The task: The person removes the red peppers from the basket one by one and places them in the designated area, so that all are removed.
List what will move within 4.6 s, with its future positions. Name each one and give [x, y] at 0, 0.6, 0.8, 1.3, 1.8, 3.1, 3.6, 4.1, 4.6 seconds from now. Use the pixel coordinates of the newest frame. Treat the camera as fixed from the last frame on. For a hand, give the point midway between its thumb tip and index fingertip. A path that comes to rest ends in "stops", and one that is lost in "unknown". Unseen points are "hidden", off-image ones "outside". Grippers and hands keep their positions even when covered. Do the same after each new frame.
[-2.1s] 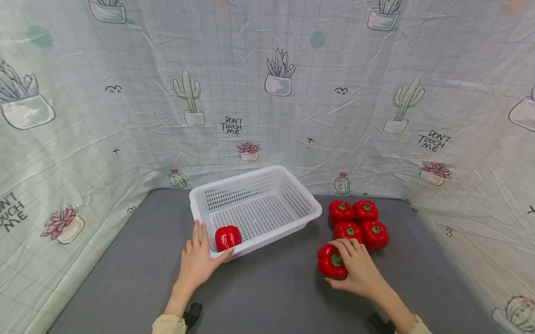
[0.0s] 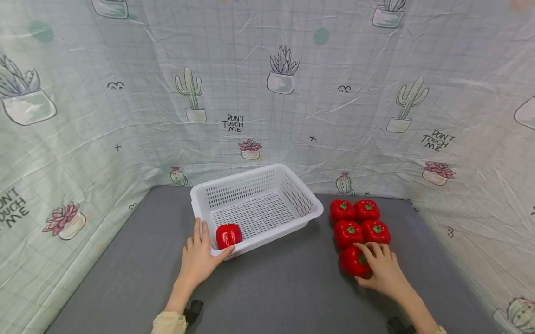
right hand: [355, 263] [349, 265] [347, 268] [346, 268] [346, 268] [340, 240] [329, 220] [303, 209] [276, 212]

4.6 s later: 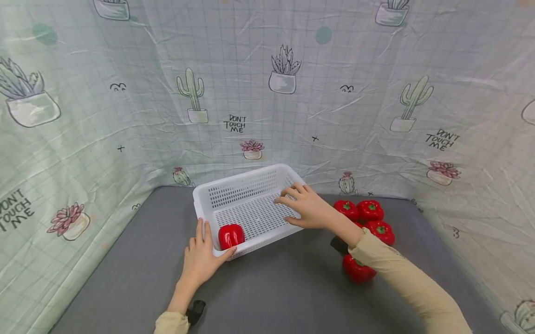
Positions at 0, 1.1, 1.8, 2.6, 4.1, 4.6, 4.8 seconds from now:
red bell pepper: [232, 237] [232, 237] [231, 238] [238, 235] [255, 220] [262, 213] [266, 213]
right hand: [278, 212] [229, 236] [227, 238] [233, 233] [249, 226] [257, 219] [261, 218]

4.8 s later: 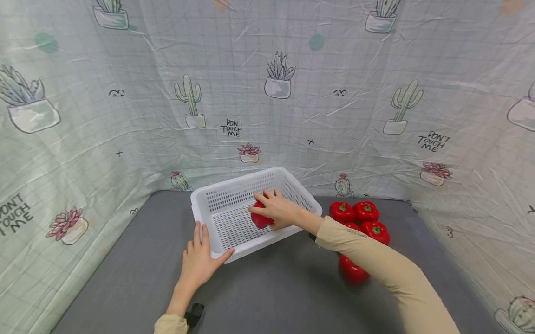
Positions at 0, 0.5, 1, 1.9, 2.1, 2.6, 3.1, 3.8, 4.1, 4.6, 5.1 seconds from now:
red bell pepper: [263, 214] [278, 210] [302, 214] [344, 230] [354, 236] [377, 244] [390, 254] [390, 262] [389, 264] [384, 264] [383, 263]
right hand: [258, 220] [272, 215] [295, 216] [338, 229] [349, 233] [370, 244] [386, 255] [384, 266] [383, 268] [378, 268] [377, 266]

